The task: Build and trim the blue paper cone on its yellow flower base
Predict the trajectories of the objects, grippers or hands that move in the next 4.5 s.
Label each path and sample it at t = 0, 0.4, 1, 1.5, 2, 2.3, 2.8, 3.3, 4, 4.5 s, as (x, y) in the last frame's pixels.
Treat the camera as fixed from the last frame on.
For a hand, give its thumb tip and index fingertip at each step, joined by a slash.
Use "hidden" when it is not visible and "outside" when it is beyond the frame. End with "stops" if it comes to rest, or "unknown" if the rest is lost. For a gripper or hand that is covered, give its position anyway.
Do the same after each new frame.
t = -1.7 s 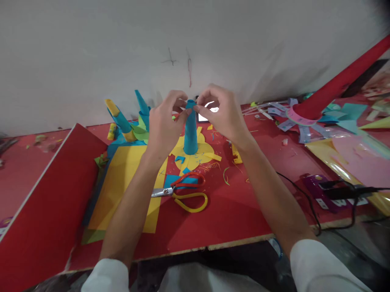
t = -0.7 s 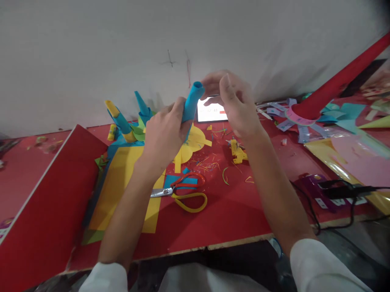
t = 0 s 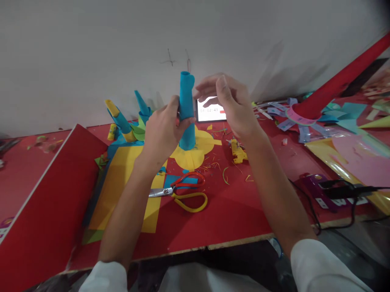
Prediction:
blue paper cone on yellow flower base: (187, 120) (185, 118) (194, 127) (196, 124) (193, 126) (192, 130) (191, 134) (191, 131) (189, 118) (190, 124)
left hand: (189, 119)/(188, 101) (188, 116)/(187, 103) (194, 123)/(194, 119) (188, 126)/(188, 118) unknown
right hand: (216, 76)/(198, 91) (207, 88)/(195, 94) (180, 120)/(181, 113) (182, 111)/(185, 109) (189, 98)/(189, 89) (209, 111)/(205, 106) (201, 163)/(193, 159) (185, 148)/(198, 124) (182, 115)/(184, 108) (184, 116)/(187, 111)

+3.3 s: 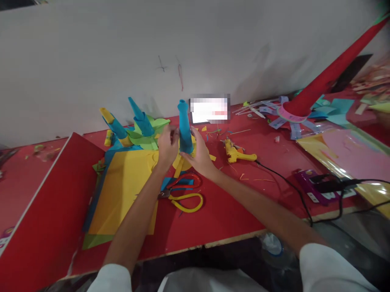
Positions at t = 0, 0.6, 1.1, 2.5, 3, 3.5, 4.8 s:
blue paper cone on yellow flower base: (185, 134) (182, 122) (184, 127) (186, 129) (186, 132) stops
scissors with red and yellow handles: (170, 194) (170, 194) (170, 194) (170, 194) (170, 194) (170, 194) (143, 191)
yellow hot glue gun: (235, 153) (235, 153) (235, 153) (235, 153) (235, 153) (235, 153) (255, 146)
left hand: (178, 127)/(178, 132) (138, 112)/(140, 123) (146, 123)/(144, 132) (158, 126)/(152, 105) (188, 137)/(185, 130) (186, 174)/(184, 172) (153, 204)/(168, 202)
right hand: (180, 151)/(191, 127) (174, 120)/(177, 113) (177, 120)/(179, 115) (177, 119)/(181, 113) (183, 113)/(186, 101) (203, 163)/(202, 167) (262, 151)/(260, 147)

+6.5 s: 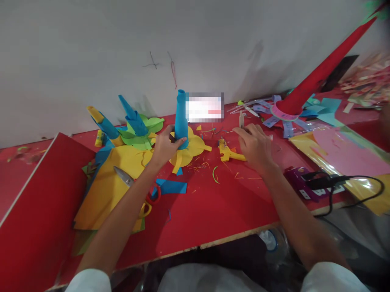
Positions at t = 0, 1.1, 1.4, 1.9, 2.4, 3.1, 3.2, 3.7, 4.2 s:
blue paper cone on yellow flower base: (181, 128) (183, 138) stops
white pen: (241, 122) (189, 158) (194, 155) (186, 162) stops
left hand: (185, 138)/(180, 132) (190, 160)/(188, 168) (185, 161)/(186, 165) (190, 162)/(185, 170) (186, 160)/(186, 169) (187, 160)/(186, 162) (186, 160)/(186, 162) (185, 162)/(188, 165) (181, 162)/(184, 164)
right hand: (241, 135)/(233, 131) (195, 164)/(195, 167) (199, 162)/(199, 166) (192, 170)/(192, 171) (192, 172)/(191, 174) (194, 172)/(188, 175) (194, 172)/(189, 176) (195, 175)/(190, 180) (192, 174)/(186, 178)

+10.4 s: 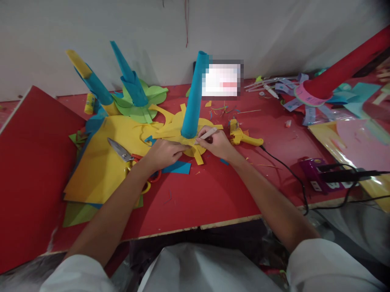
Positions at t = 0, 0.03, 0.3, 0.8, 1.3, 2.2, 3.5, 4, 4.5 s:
white pen: (208, 134) (208, 134) (208, 134) (206, 136) (218, 138) (211, 141) stops
left hand: (179, 150)/(190, 148) (179, 150)/(190, 148) (179, 150)/(190, 148) (179, 150)/(190, 149) (178, 152)/(191, 151) (179, 153)/(193, 155) stops
right hand: (196, 140)/(200, 141) (196, 140)/(200, 141) (196, 142)/(200, 142) (195, 142)/(199, 143) (202, 142)/(206, 143) (199, 147)/(203, 148) stops

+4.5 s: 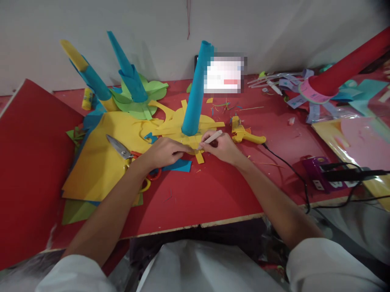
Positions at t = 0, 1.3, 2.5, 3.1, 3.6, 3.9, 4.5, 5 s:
left hand: (180, 151)/(194, 153) (179, 151)/(194, 153) (180, 135)/(184, 120) (183, 139)/(185, 118) (183, 138)/(190, 135) (186, 140)/(190, 139) (184, 141)/(192, 129) (186, 144)/(193, 123)
right hand: (198, 144)/(203, 145) (201, 143)/(204, 144) (203, 134)/(199, 130) (203, 133)/(205, 127) (202, 135)/(204, 126) (202, 134)/(204, 125) (202, 133)/(205, 122) (201, 134)/(203, 117)

